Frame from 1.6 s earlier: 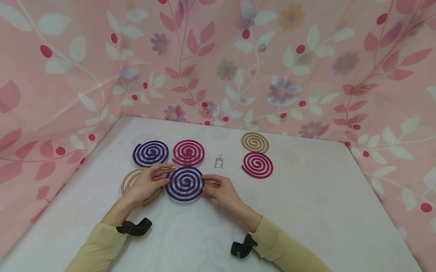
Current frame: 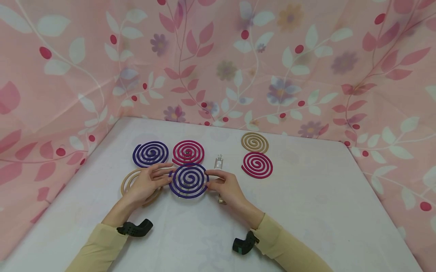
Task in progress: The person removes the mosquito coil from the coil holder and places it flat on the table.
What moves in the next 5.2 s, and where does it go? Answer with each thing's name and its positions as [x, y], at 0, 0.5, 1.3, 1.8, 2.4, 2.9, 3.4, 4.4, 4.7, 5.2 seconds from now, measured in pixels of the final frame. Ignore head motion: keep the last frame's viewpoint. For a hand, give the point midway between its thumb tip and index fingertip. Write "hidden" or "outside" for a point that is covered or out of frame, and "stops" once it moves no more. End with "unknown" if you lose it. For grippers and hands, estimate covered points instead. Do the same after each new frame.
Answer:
purple mosquito coil: [189, 181] [197, 179] [217, 177] [231, 177] [251, 177] [253, 178] [254, 181] [260, 184] [261, 188] [262, 192]
left hand: [170, 173] [178, 171] [198, 171] [213, 170] [231, 168] [233, 168] [233, 172] [242, 177] [245, 184] [246, 186]
right hand: [204, 180] [212, 178] [233, 176] [248, 176] [266, 176] [269, 176] [270, 177] [276, 178] [276, 181] [276, 183]

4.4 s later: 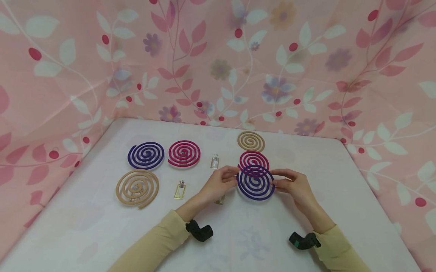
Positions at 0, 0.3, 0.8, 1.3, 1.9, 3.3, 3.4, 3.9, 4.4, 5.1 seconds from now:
purple mosquito coil: [255, 183] [257, 187] [258, 191] stops
left hand: [237, 177] [241, 183] [242, 186] [242, 186] [241, 186] [225, 163] [216, 156] [175, 137] [163, 137] [164, 144]
right hand: [272, 177] [272, 180] [272, 181] [272, 184] [271, 187] [266, 167] [261, 162] [232, 143] [204, 135] [198, 148]

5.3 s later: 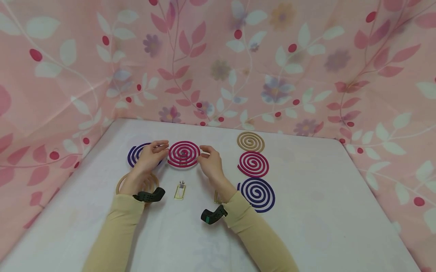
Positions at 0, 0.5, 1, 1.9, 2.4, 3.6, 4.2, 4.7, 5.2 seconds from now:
magenta mosquito coil: [184, 153] [183, 154] [184, 154] [185, 151] [188, 147] [199, 144] [206, 143] [212, 143] [223, 142]
left hand: [165, 146] [168, 148] [169, 149] [168, 146] [169, 143] [179, 141] [186, 143] [193, 145] [204, 143]
right hand: [197, 152] [195, 157] [195, 156] [197, 152] [202, 147] [215, 141] [222, 139] [230, 136] [241, 136]

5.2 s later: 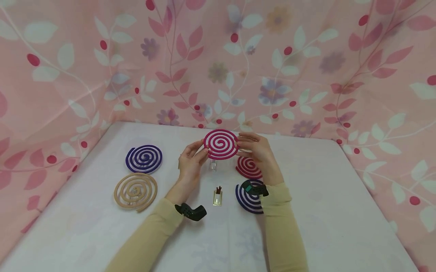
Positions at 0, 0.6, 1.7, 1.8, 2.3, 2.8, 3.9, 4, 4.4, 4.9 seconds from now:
magenta mosquito coil: [221, 144] [237, 139] [261, 139] [263, 139] [271, 141] [276, 143] [279, 147] stops
left hand: [202, 145] [219, 139] [243, 138] [245, 139] [257, 144] [261, 147] [267, 150] [267, 150] [266, 149] [257, 146]
right hand: [238, 137] [253, 134] [275, 137] [277, 137] [283, 141] [288, 145] [290, 148] [290, 148] [291, 147] [285, 139]

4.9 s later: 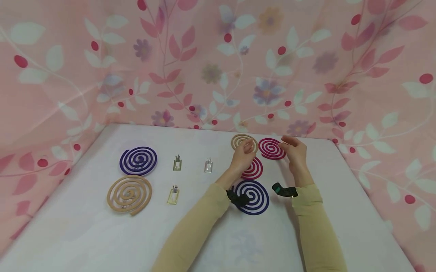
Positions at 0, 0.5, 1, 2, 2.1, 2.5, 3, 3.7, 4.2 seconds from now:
left hand: [252, 146] [239, 149] [216, 160] [140, 169] [134, 169] [115, 172] [109, 184] [109, 188] [109, 188]
right hand: [281, 139] [264, 135] [247, 137] [194, 155] [186, 156] [161, 159] [145, 185] [142, 195] [142, 194]

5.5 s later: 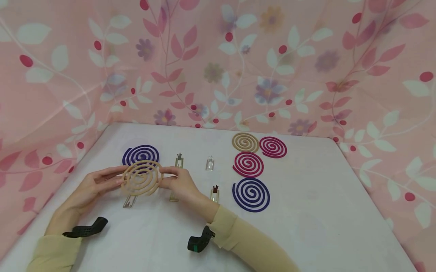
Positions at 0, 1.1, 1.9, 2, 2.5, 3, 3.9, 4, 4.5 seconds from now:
beige mosquito coil: [142, 178] [195, 174] [224, 166] [227, 165] [240, 161] [251, 159] [270, 158] [271, 158] [274, 164]
left hand: [121, 175] [175, 170] [206, 161] [209, 161] [222, 157] [234, 154] [253, 156] [254, 157] [259, 163]
right hand: [154, 178] [210, 172] [240, 164] [242, 163] [255, 159] [267, 155] [285, 155] [286, 155] [290, 158]

